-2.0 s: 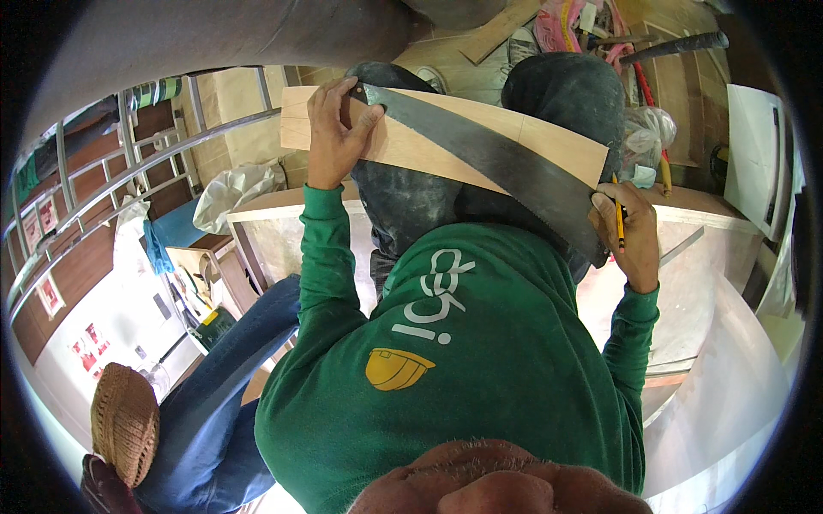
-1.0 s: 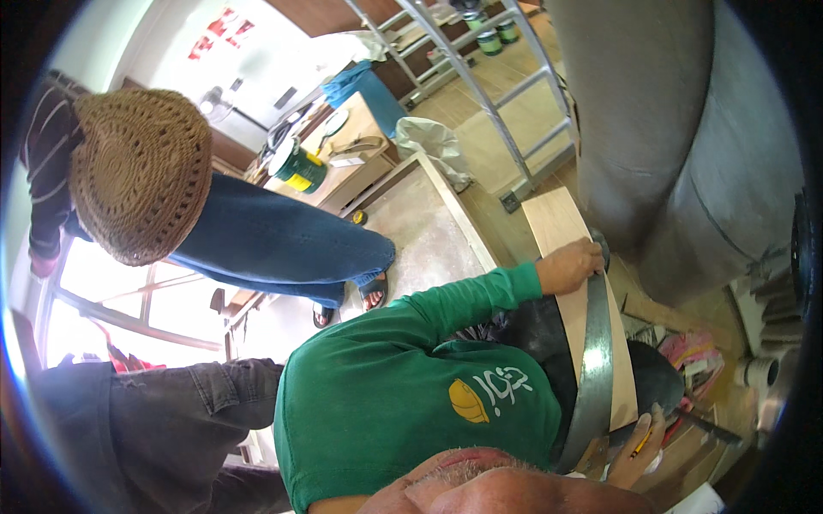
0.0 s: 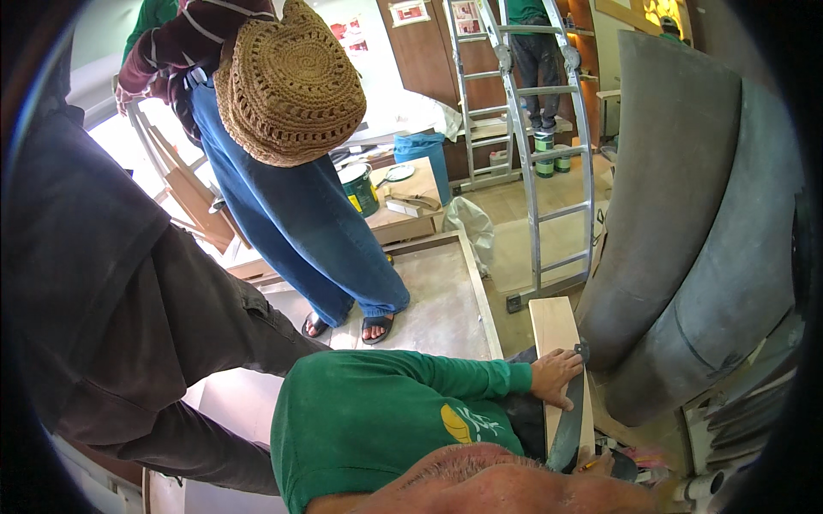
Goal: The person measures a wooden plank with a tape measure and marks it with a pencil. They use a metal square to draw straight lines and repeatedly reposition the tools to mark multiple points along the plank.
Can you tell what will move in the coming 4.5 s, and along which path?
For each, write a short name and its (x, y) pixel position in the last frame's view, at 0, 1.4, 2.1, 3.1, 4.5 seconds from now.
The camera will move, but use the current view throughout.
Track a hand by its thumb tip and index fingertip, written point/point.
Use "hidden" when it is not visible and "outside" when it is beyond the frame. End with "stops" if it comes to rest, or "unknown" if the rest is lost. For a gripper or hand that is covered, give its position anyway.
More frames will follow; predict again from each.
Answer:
light wooden plank: (563, 383) (558, 363) (535, 358) (555, 366) (552, 400)
hand saw with wooden handle: (568, 427) (572, 405) (554, 377) (572, 391) (551, 439)
yellow pencil: (590, 464) hidden (568, 389) (580, 419) (585, 448)
left hand: (567, 407)/(577, 370) (562, 401)/(570, 359) (545, 377)/(545, 338) (562, 397)/(570, 359) (553, 388)/(561, 349)
right hand: (588, 442)/(608, 440) (596, 411)/(606, 404) (546, 383)/(580, 379) (561, 407)/(595, 405) (582, 439)/(582, 441)

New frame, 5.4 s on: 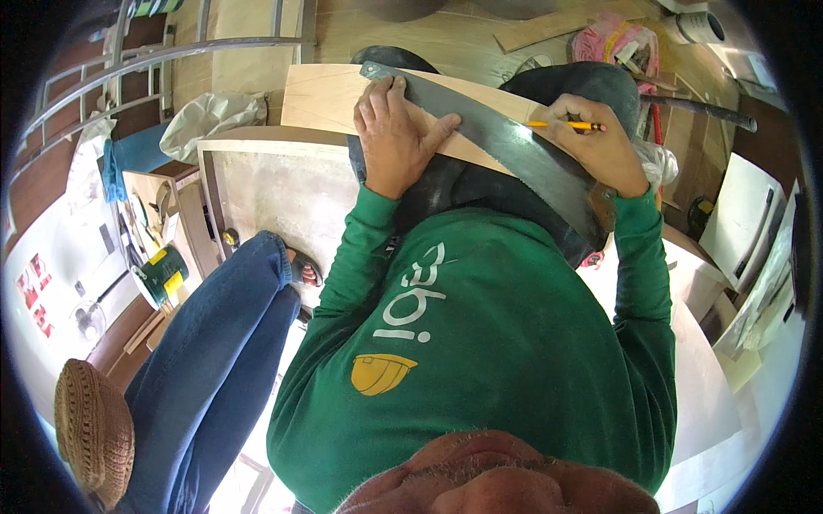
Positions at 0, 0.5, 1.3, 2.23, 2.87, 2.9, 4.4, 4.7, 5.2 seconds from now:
light wooden plank: (445, 120) (442, 120) (444, 118) (411, 38) (478, 119) (482, 121) (479, 136) (481, 136) (474, 133)
hand saw with wooden handle: (508, 145) (490, 134) (513, 139) (683, 136) (699, 142) (682, 139) (530, 147) (536, 148) (519, 142)
yellow pencil: (566, 125) (388, 47) (615, 213) (674, 236) (714, 260) (709, 254) (632, 166) (622, 153) (556, 133)
left hand: (457, 122)/(398, 80) (454, 120)/(396, 81) (351, 44)/(339, 19) outside (416, 119)/(426, 104) (419, 121)/(429, 107) (395, 117)/(375, 94) stops
right hand: (546, 124)/(547, 124) (381, 54)/(381, 46) (581, 212)/(610, 197) (652, 218)/(665, 208) (687, 243)/(702, 232) (680, 240)/(695, 229) (597, 179)/(623, 159) (586, 171)/(609, 141) (540, 141)/(545, 125)

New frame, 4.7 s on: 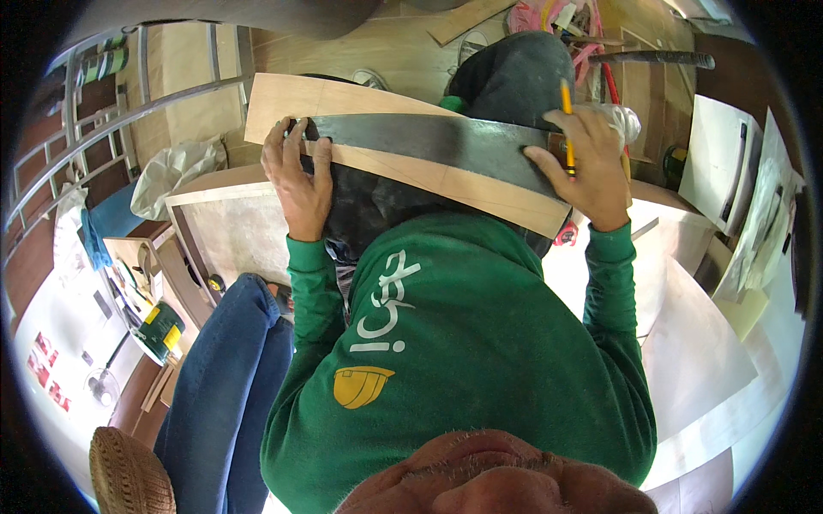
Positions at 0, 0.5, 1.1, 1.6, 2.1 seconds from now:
light wooden plank: (418, 143) (408, 143) (387, 142) stops
hand saw with wooden handle: (473, 144) (456, 141) (429, 130) stops
yellow pencil: (567, 127) (493, 122) (505, 120) stops
right hand: (532, 155)/(551, 117) (477, 135)/(480, 116) (486, 122)/(486, 114) stops

